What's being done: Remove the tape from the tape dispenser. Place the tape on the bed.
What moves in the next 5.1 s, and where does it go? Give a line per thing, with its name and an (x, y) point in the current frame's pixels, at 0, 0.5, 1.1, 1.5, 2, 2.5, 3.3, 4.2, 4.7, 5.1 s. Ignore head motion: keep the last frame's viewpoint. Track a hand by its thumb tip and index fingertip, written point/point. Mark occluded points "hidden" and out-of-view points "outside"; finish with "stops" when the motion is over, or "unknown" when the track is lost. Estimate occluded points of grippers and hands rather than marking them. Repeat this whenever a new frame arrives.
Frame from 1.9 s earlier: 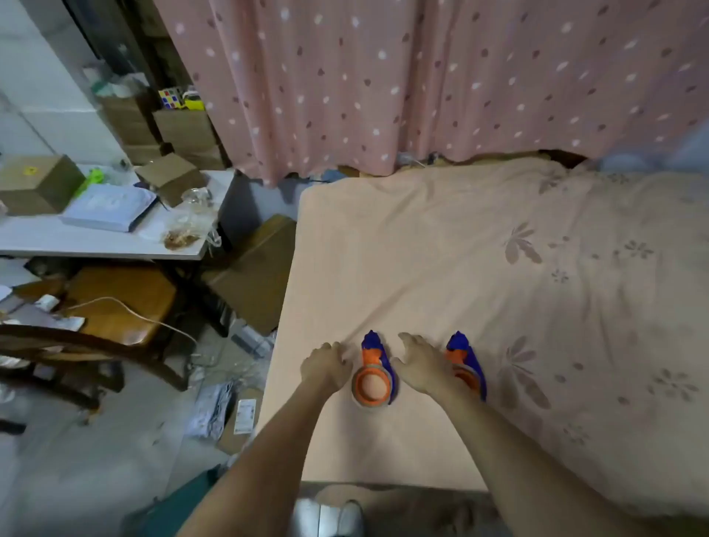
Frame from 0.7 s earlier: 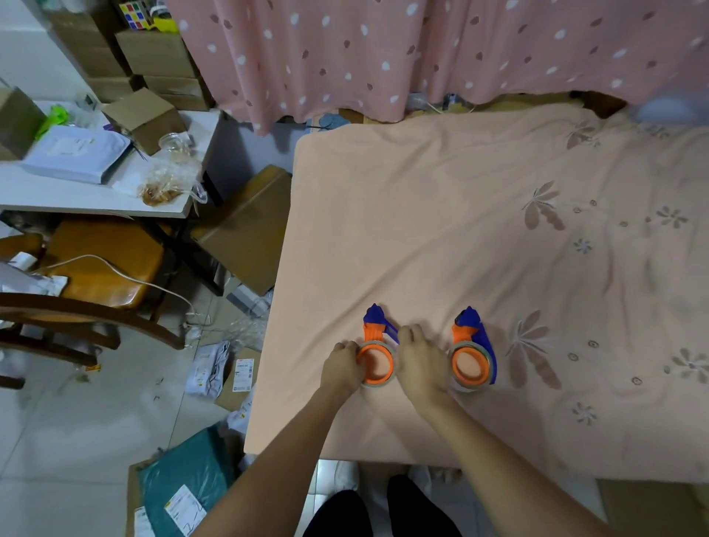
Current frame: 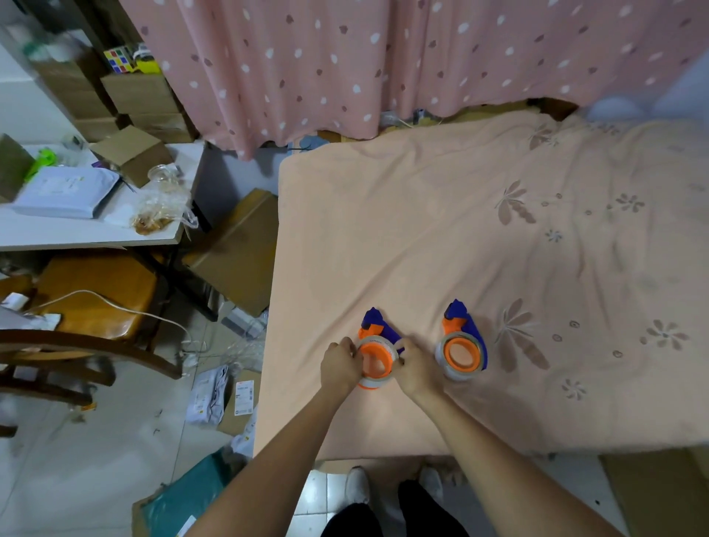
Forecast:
white tape roll with printed core: (376, 360) (376, 360) (369, 364) (373, 364) (382, 337) (511, 316) outside outside outside outside
left hand: (354, 357)/(353, 360) (357, 369)/(353, 360) (348, 367)/(346, 363) (354, 367)/(349, 361) (371, 328)/(364, 337) (485, 296)/(475, 306) outside outside outside outside
right hand: (397, 363)/(395, 363) (387, 365)/(390, 353) (390, 362)/(386, 353) (388, 357)/(389, 345) (395, 325)/(398, 318) (531, 313)/(524, 312) outside outside outside outside

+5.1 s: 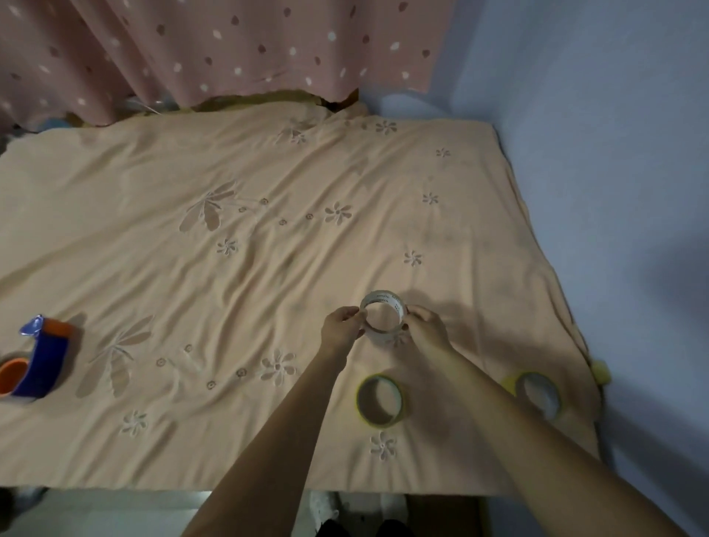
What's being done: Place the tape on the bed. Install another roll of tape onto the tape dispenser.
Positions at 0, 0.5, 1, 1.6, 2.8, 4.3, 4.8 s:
white tape roll with printed core: (383, 313) (378, 323) (383, 329) (383, 329) hidden hidden hidden
yellow tape roll: (379, 401) (379, 401) (378, 402) (303, 364) outside outside outside
left hand: (364, 313)/(363, 316) (367, 338)/(360, 334) (365, 395)/(359, 389) (282, 351)/(280, 362) outside outside outside
right hand: (404, 314)/(397, 311) (392, 338)/(395, 320) (395, 397)/(390, 380) (327, 348)/(317, 337) outside outside outside

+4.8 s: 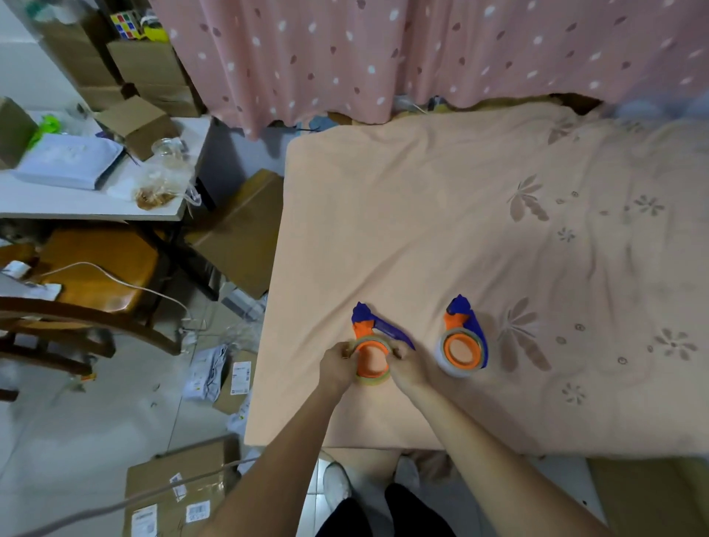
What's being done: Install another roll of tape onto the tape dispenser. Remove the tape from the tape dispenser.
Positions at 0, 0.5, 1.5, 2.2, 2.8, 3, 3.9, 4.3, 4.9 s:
orange and blue tape dispenser: (372, 339) (373, 340) (367, 302) (367, 289) (373, 285) (374, 284) (357, 274) (343, 277) (352, 294)
yellow tape roll: (371, 359) (373, 360) (372, 336) (379, 324) (388, 320) (391, 320) (385, 308) (375, 307) (392, 301)
left hand: (357, 353)/(352, 350) (361, 368)/(353, 365) (382, 351)/(375, 321) (375, 310)/(379, 306) (393, 330)/(387, 303) (396, 333)/(388, 303) (385, 306)/(375, 289) (381, 311)/(368, 297) (362, 303)/(360, 289)
right hand: (390, 357)/(379, 350) (392, 361)/(398, 342) (381, 317)/(370, 325) (375, 314)/(364, 311) (387, 301)/(373, 303) (392, 294)/(374, 301) (399, 297)/(411, 341) (393, 321)/(390, 331) (418, 327)/(423, 330)

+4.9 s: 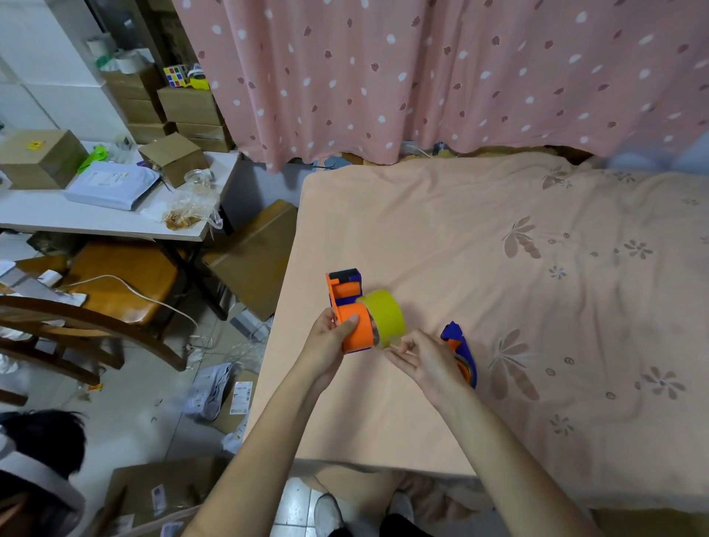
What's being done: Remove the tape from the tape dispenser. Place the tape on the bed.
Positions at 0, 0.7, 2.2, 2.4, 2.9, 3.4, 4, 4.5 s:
orange and blue tape dispenser: (349, 310) (383, 296) (394, 290) (399, 286) (403, 288) (416, 295) (417, 300) (404, 304)
yellow tape roll: (383, 318) (408, 333) (399, 323) (400, 319) (403, 323) (408, 328) (393, 331) (379, 337)
left hand: (357, 317)/(356, 305) (391, 317)/(390, 301) (412, 329)/(404, 310) (414, 329)/(406, 304) (417, 336)/(409, 310) (424, 349)/(416, 317) (394, 303)/(404, 317) (377, 300)/(382, 322)
right hand: (406, 343)/(409, 345) (412, 293)/(431, 296) (413, 285)/(418, 293) (423, 261)/(427, 269) (420, 249)/(422, 256) (418, 238)/(427, 241) (455, 212)/(457, 215) (465, 210)/(466, 208)

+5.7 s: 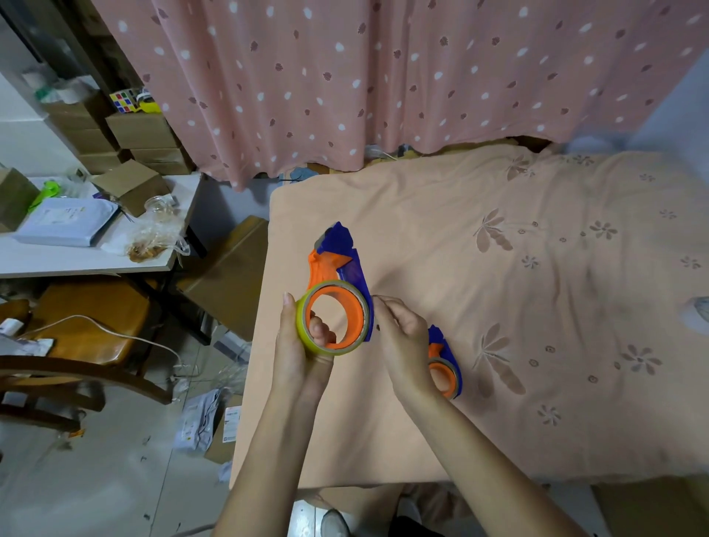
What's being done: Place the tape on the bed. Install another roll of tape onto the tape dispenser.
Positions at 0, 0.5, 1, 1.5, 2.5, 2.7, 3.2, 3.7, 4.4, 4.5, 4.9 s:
orange and blue tape dispenser: (338, 288) (342, 297) (427, 301) (512, 300) (516, 322) (520, 324) (534, 315) (536, 321) stops
orange and blue tape dispenser: (444, 363) (444, 363) (444, 363) (444, 363) (444, 363) (444, 363) (444, 363) (437, 365) (431, 340) (427, 334) (417, 332)
yellow tape roll: (333, 318) (334, 326) (420, 325) (506, 320) (514, 340) (520, 341) (533, 335) stops
white tape roll with green core: (443, 379) (443, 379) (443, 379) (443, 379) (443, 379) (443, 379) (443, 379) (440, 383) (426, 357) (423, 351) (412, 352)
left hand: (288, 292)/(310, 317) (298, 299)/(319, 316) (422, 312)/(403, 321) (527, 310)/(503, 319) (521, 335)/(515, 344) (525, 336)/(521, 346) (491, 330)/(492, 333) (416, 356)/(403, 365) (412, 333)/(427, 342) (413, 327)/(427, 331) (403, 331)/(416, 339)
right hand: (376, 301)/(364, 304) (348, 320)/(361, 331) (450, 320)/(470, 337) (553, 313)/(555, 325) (549, 334)/(546, 336) (553, 335)/(551, 338) (551, 326)/(550, 328) (450, 374)/(454, 371) (439, 363)/(438, 352) (431, 355)/(429, 342) (427, 349)/(423, 342)

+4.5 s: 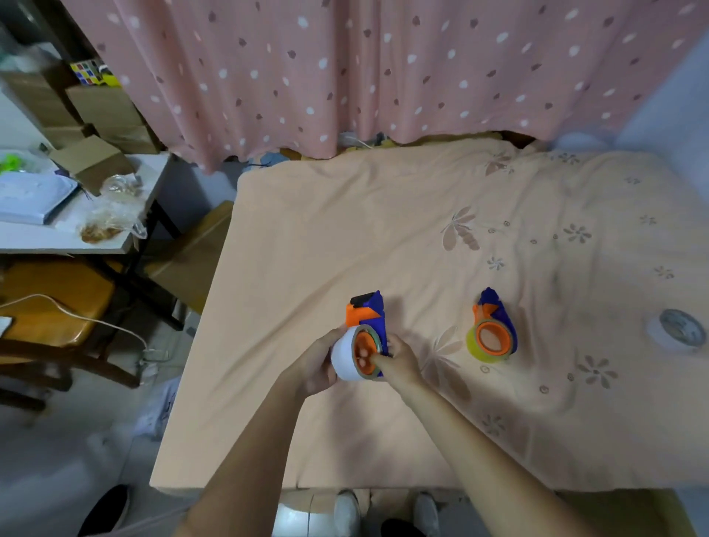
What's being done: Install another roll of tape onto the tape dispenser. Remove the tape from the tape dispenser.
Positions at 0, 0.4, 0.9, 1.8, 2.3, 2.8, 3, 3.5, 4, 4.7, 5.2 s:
orange and blue tape dispenser: (364, 334) (353, 332) (358, 367) (354, 371) (363, 385) (363, 385) (363, 385) (363, 385) hidden hidden hidden
white tape roll with green core: (356, 353) (342, 354) (348, 385) (355, 386) (391, 352) (579, 366) outside outside outside outside outside
left hand: (348, 327)/(365, 331) (336, 331)/(351, 339) (330, 359)/(348, 373) (339, 386)/(335, 384) (376, 334)/(369, 344) (563, 336)/(551, 352) (706, 387)/(662, 380) outside outside (705, 324)/(659, 335) (668, 327)/(645, 329)
right hand: (368, 357)/(369, 343) (362, 350)/(360, 343) (393, 370)/(395, 382) (368, 390)/(371, 368) (403, 347)/(403, 336) (612, 367)/(598, 359) outside outside outside outside outside

